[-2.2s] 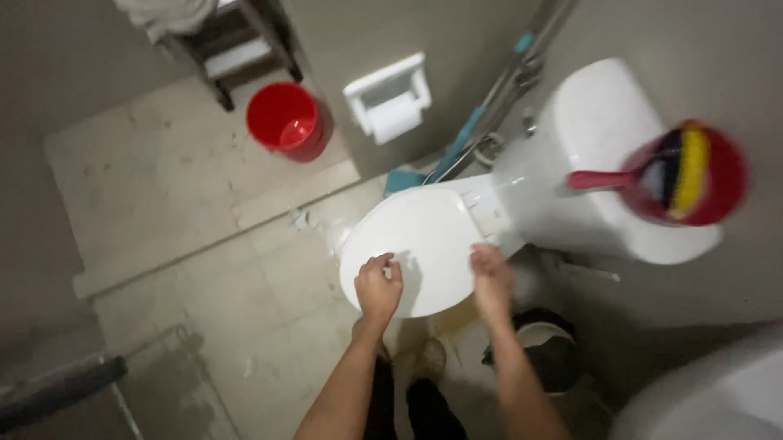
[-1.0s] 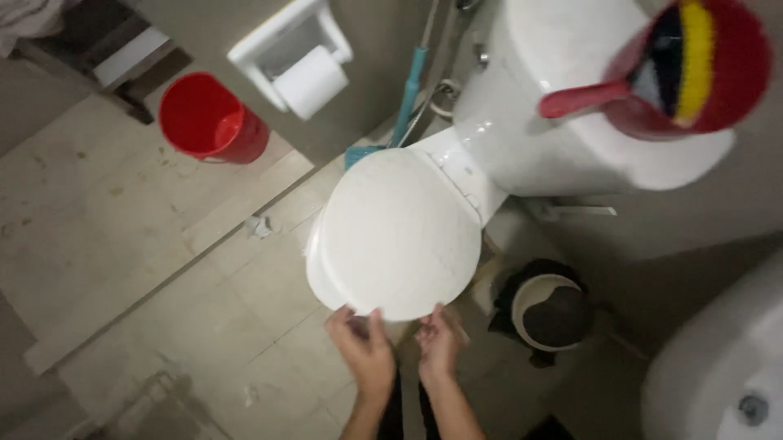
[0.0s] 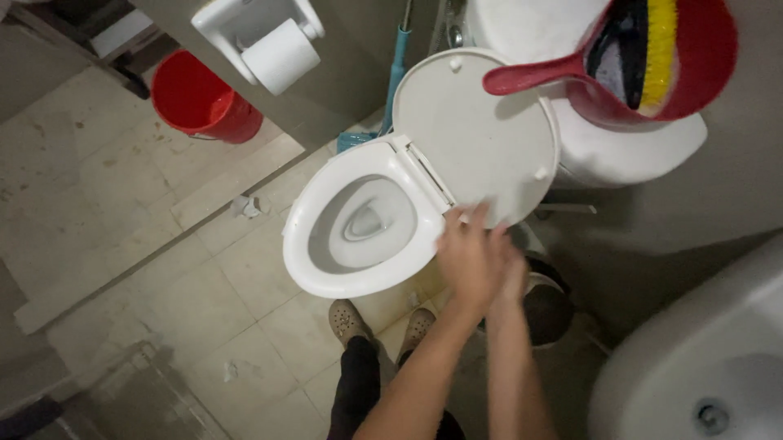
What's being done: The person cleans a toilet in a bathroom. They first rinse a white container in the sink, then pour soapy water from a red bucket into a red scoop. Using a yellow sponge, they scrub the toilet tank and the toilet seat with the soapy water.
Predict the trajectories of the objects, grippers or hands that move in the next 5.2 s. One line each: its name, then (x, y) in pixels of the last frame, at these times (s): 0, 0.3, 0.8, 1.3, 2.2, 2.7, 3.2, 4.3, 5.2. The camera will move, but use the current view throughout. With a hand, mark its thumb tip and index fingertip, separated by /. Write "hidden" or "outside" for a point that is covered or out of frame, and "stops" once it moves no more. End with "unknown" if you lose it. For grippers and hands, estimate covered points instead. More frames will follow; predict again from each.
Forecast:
red plastic scoop: (646, 61) (646, 61) (646, 61) (670, 39) (415, 153) (388, 200) (383, 190) (408, 194) (405, 198)
yellow and black scrub brush: (645, 51) (645, 51) (679, 9) (651, 49) (548, 111) (508, 167) (502, 171) (520, 39) (495, 56)
left hand: (501, 228)/(486, 202) (431, 278)/(427, 266) (609, 83)/outside (624, 76)/(599, 51) (395, 199)/(371, 167) (366, 240)/(344, 219) (359, 234)/(338, 213) stops
right hand: (503, 238)/(492, 235) (508, 259)/(511, 248) (631, 56)/(647, 64) (671, 29)/outside (535, 127)/(531, 101) (490, 185)/(487, 160) (486, 180)/(484, 167) (516, 82)/(504, 49) (480, 79)/(473, 58)

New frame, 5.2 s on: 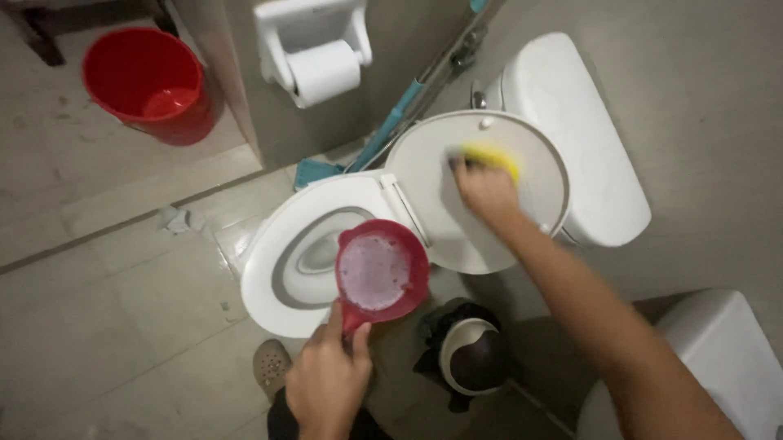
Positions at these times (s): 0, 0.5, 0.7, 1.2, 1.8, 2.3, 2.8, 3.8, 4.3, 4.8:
red plastic scoop: (380, 271) (379, 264) (377, 251) (365, 234) (349, 215) (346, 219) (347, 210) (415, 211) (435, 207) (460, 206)
yellow and black scrub brush: (486, 163) (468, 177) (458, 159) (429, 139) (444, 218) (448, 233) (446, 231) (506, 223) (522, 230) (519, 246)
left hand: (365, 326)/(337, 294) (364, 318)/(335, 290) (358, 307)/(331, 276) (353, 290)/(325, 267) (343, 270)/(314, 248) (343, 269)/(313, 244) (344, 265)/(315, 245) (397, 266)/(370, 237) (410, 260)/(390, 225) (434, 262)/(411, 225)
right hand: (468, 177)/(465, 158) (453, 193)/(454, 183) (443, 175)/(442, 165) (415, 156)/(414, 148) (422, 230)/(423, 223) (434, 249)/(434, 233) (433, 240)/(434, 219) (494, 254)/(492, 221) (509, 252)/(511, 221) (504, 266)/(523, 234)

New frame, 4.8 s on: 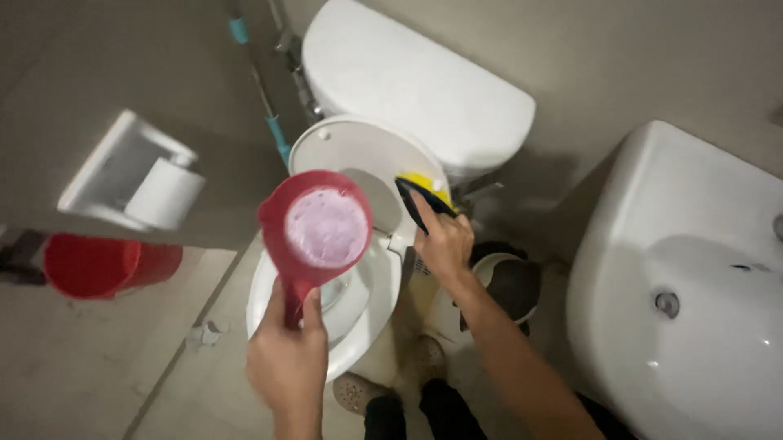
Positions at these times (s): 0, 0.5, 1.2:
red plastic scoop: (316, 229) (311, 240) (292, 268)
yellow and black scrub brush: (425, 199) (433, 207) (401, 238)
left hand: (318, 293)/(285, 273) (314, 304)/(278, 291) (302, 322)/(269, 313)
right hand: (428, 222)/(417, 190) (425, 228)/(431, 203) (403, 256)/(410, 231)

